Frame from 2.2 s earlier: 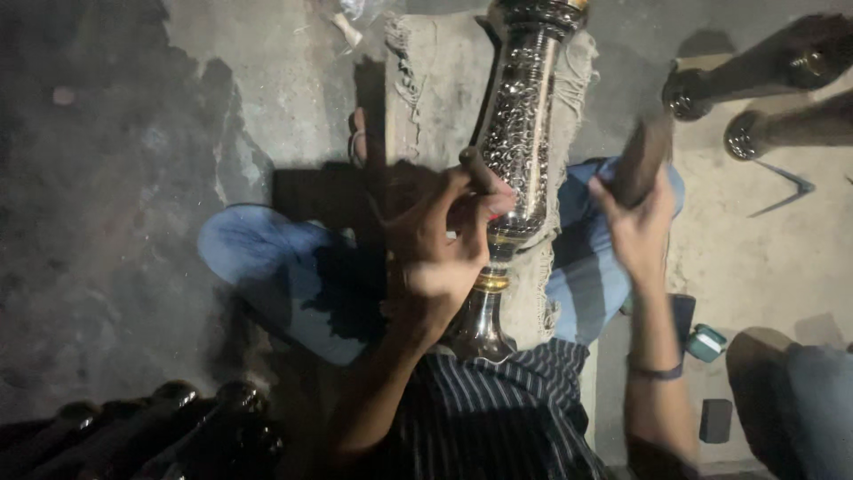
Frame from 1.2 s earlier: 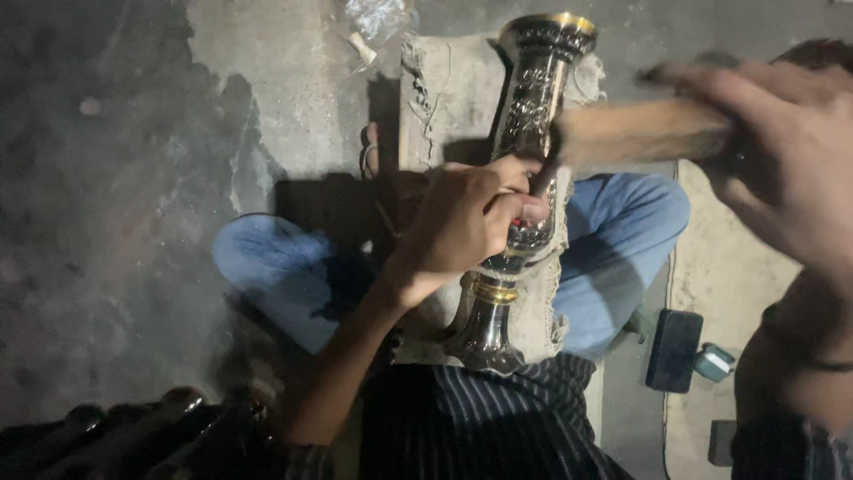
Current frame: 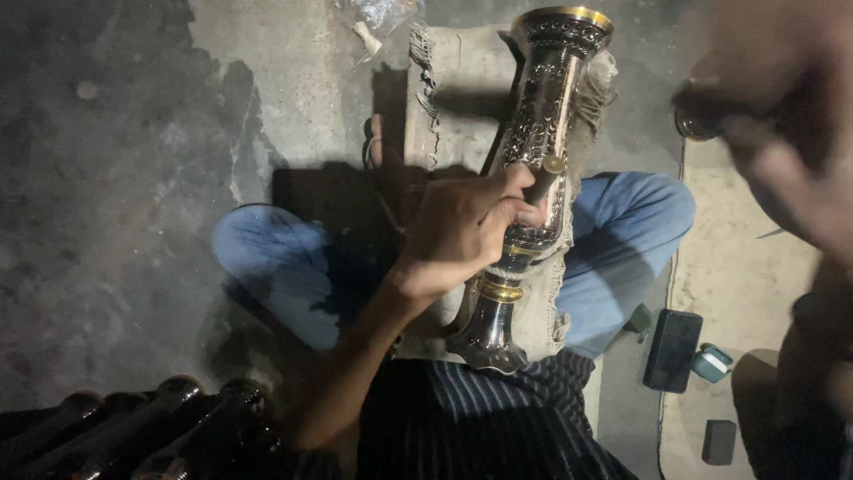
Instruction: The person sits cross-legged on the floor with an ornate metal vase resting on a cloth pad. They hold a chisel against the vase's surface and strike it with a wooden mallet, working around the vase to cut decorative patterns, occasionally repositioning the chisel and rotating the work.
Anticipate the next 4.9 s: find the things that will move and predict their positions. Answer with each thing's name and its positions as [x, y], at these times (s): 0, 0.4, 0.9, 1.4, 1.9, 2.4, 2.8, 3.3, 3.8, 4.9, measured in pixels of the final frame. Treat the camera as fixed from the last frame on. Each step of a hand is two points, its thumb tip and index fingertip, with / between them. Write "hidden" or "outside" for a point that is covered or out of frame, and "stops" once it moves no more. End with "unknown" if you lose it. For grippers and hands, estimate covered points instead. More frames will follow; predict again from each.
metal chisel: [544, 179] [523, 183] [505, 198] [513, 205] [519, 200] [478, 179] [481, 180] [506, 170] [554, 179] [507, 201]
wooden mallet stick: [760, 67] [689, 44] [556, 138] [699, 57] [611, 163] [663, 197] [659, 50] [527, 52] [676, 85] [605, 92]
left hand: [519, 201]/[529, 185] [519, 209]/[518, 202] [505, 204]/[512, 206] [514, 220]/[521, 220] [511, 216]/[521, 211] [506, 206]/[496, 201] [504, 201]/[497, 198] [516, 191]/[513, 192] [536, 204]/[537, 201] [519, 197]/[520, 200]
right hand: [717, 124]/[710, 69] [694, 106]/[643, 59] [672, 103]/[610, 68] [662, 130]/[665, 6] [714, 159]/[669, 104] [616, 214]/[636, 205] [667, 114]/[718, 59] [639, 84]/outside [727, 133]/[705, 41] [697, 105]/[642, 47]

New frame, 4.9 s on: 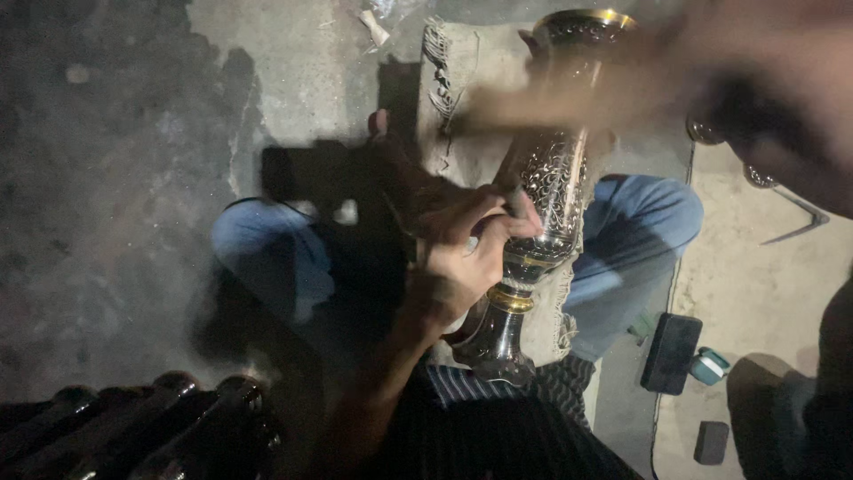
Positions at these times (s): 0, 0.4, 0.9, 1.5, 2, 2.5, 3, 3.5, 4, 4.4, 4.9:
metal chisel: [516, 204] [498, 202] [503, 209] [507, 191] [514, 179] [532, 176] [536, 185] [496, 197] [489, 212] [484, 207] [477, 216]
wooden mallet stick: [620, 93] [528, 67] [595, 132] [571, 121] [746, 38] [665, 56] [615, 123] [564, 46] [491, 155] [465, 156] [464, 161]
left hand: [528, 201]/[530, 204] [509, 218]/[520, 226] [514, 217]/[518, 223] [517, 205]/[521, 208] [520, 200]/[521, 204] [522, 204]/[534, 193] [521, 197]/[542, 156] [502, 207]/[512, 219] [505, 222]/[515, 222] [504, 224]/[509, 223] [493, 229]/[501, 219]
right hand: [714, 111]/[660, 49] [659, 107]/[608, 37] [672, 121]/[642, 64] [685, 112]/[652, 62] [673, 115]/[663, 27] [712, 128]/[690, 32] [691, 141]/[646, 63] [660, 115]/[621, 47] [664, 123]/[568, 106] [613, 72]/[497, 94] [620, 99]/[521, 82]

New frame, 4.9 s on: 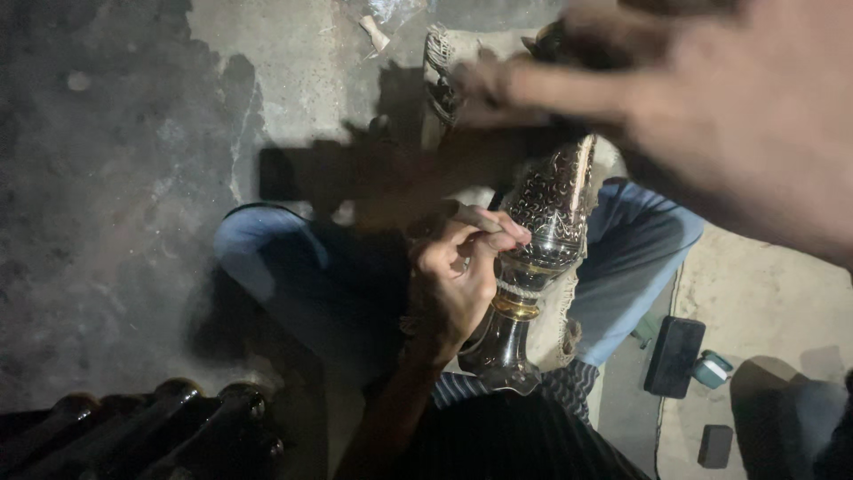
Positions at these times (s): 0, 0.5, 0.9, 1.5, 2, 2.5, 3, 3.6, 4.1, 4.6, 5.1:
metal chisel: [480, 221] [479, 226] [478, 208] [518, 212] [499, 228] [400, 214] [394, 237] [451, 214] [378, 222] [380, 219] [546, 192]
wooden mallet stick: [467, 167] [480, 180] [488, 146] [535, 162] [496, 174] [673, 119] [667, 221] [571, 218] [536, 318] [455, 359] [547, 298]
ornate engraved metal vase: [549, 204] [549, 204] [549, 204] [549, 204] [549, 204] [549, 204] [549, 204] [549, 204] [548, 219] [558, 243] [552, 235]
grey rope strap: [516, 291] [516, 291] [516, 291] [516, 291] [516, 291] [516, 291] [516, 291] [501, 265] [542, 235] stops
left hand: [495, 234]/[503, 224] [495, 236]/[500, 233] [504, 229]/[500, 213] [523, 227]/[528, 240] [491, 241]/[517, 244] [423, 231]/[412, 220] [411, 255]/[407, 233] [444, 238]/[453, 225] [400, 231]/[394, 216] [403, 230]/[396, 215] [544, 218]/[571, 169]
right hand: [623, 105]/[523, 88] [611, 112]/[515, 91] [618, 118]/[541, 77] [667, 142]/[623, 100] [666, 165]/[569, 120] [642, 166]/[683, 120] [592, 246]/[614, 238] [533, 254]/[548, 223] [533, 323]/[536, 283] [498, 333]/[477, 294] [547, 318]/[552, 276]

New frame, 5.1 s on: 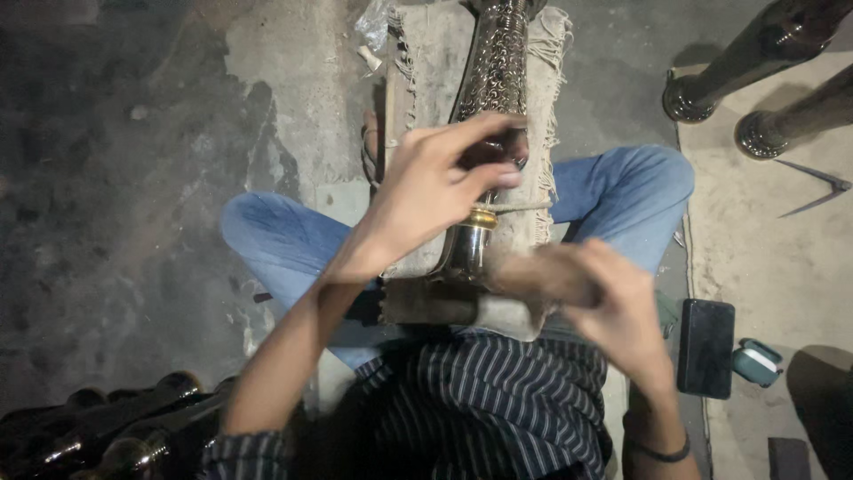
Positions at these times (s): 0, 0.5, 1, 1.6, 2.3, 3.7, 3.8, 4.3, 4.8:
metal chisel: [513, 144] [560, 156] [567, 161] [568, 183] [579, 172] [569, 148] [570, 148] [566, 135] [517, 138]
wooden mallet stick: [546, 280] [648, 215] [609, 173] [614, 203] [700, 182] [716, 157] [658, 153] [690, 86] [601, 97]
left hand: [516, 170]/[532, 118] [519, 173]/[573, 130] [529, 157]/[564, 145] [538, 188]/[585, 157] [554, 175]/[594, 145] [521, 160]/[572, 135] [517, 160]/[578, 122] [525, 158]/[561, 114] [508, 163]/[508, 131]
right hand: [550, 305]/[547, 254] [589, 239]/[614, 220] [579, 211]/[614, 156] [574, 225]/[626, 175] [618, 204]/[685, 162] [658, 196]/[740, 129] [646, 202]/[681, 135] [645, 154]/[661, 76] [668, 120]/[639, 52]

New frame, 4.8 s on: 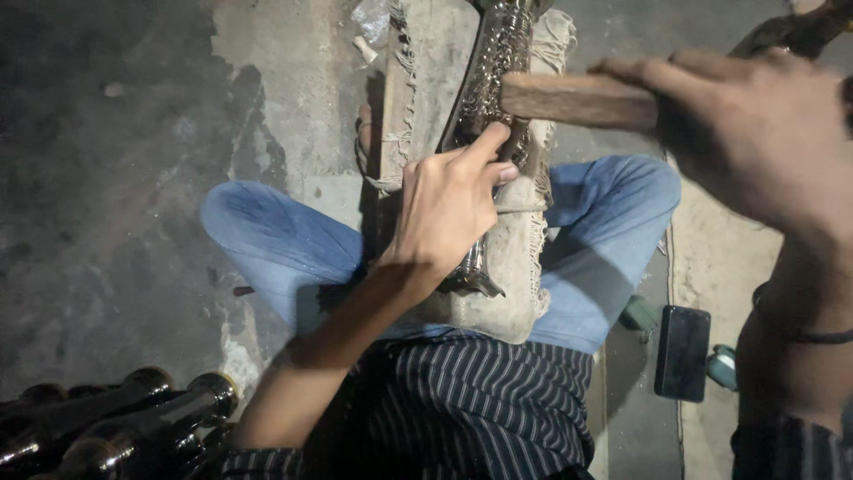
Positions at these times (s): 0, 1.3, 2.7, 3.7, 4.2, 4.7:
metal chisel: [513, 140] [577, 159] [602, 188] [601, 176] [579, 155] [507, 160]
wooden mallet stick: [597, 104] [718, 167] [667, 203] [730, 212] [763, 105] [635, 46]
left hand: [503, 165]/[505, 133] [531, 182]/[590, 135] [566, 197]/[617, 177] [550, 177]/[612, 150] [530, 174]/[577, 136] [517, 190]/[502, 158]
right hand: [660, 131]/[637, 62] [641, 208]/[698, 162] [625, 237]/[662, 200] [690, 238]/[731, 170] [693, 168]/[700, 89] [649, 92]/[602, 50]

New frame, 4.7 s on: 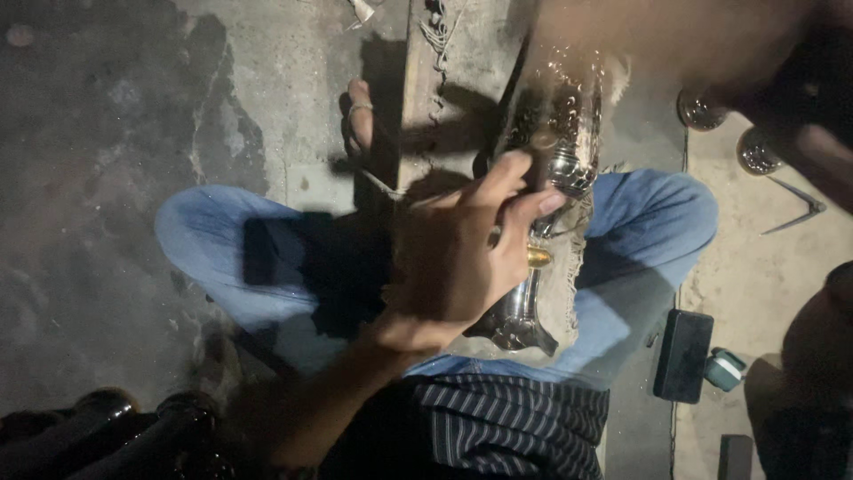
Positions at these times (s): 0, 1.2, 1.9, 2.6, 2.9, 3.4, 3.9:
metal chisel: [538, 163] [565, 143] [469, 166] [494, 170] [607, 172] [609, 174] [613, 191]
wooden mallet stick: [693, 33] [557, 366] [640, 273] [627, 241] [646, 263] [746, 205] [716, 198]
left hand: [547, 198]/[532, 160] [561, 185]/[589, 115] [460, 207]/[480, 158] [481, 200]/[505, 162] [576, 196]/[615, 149] [558, 192]/[611, 146] [541, 191]/[631, 162]
right hand: [700, 90]/[651, 33] [528, 370]/[555, 332] [581, 308]/[608, 259] [568, 265]/[588, 232] [596, 253]/[616, 245] [649, 232]/[690, 202] [640, 224]/[704, 173]

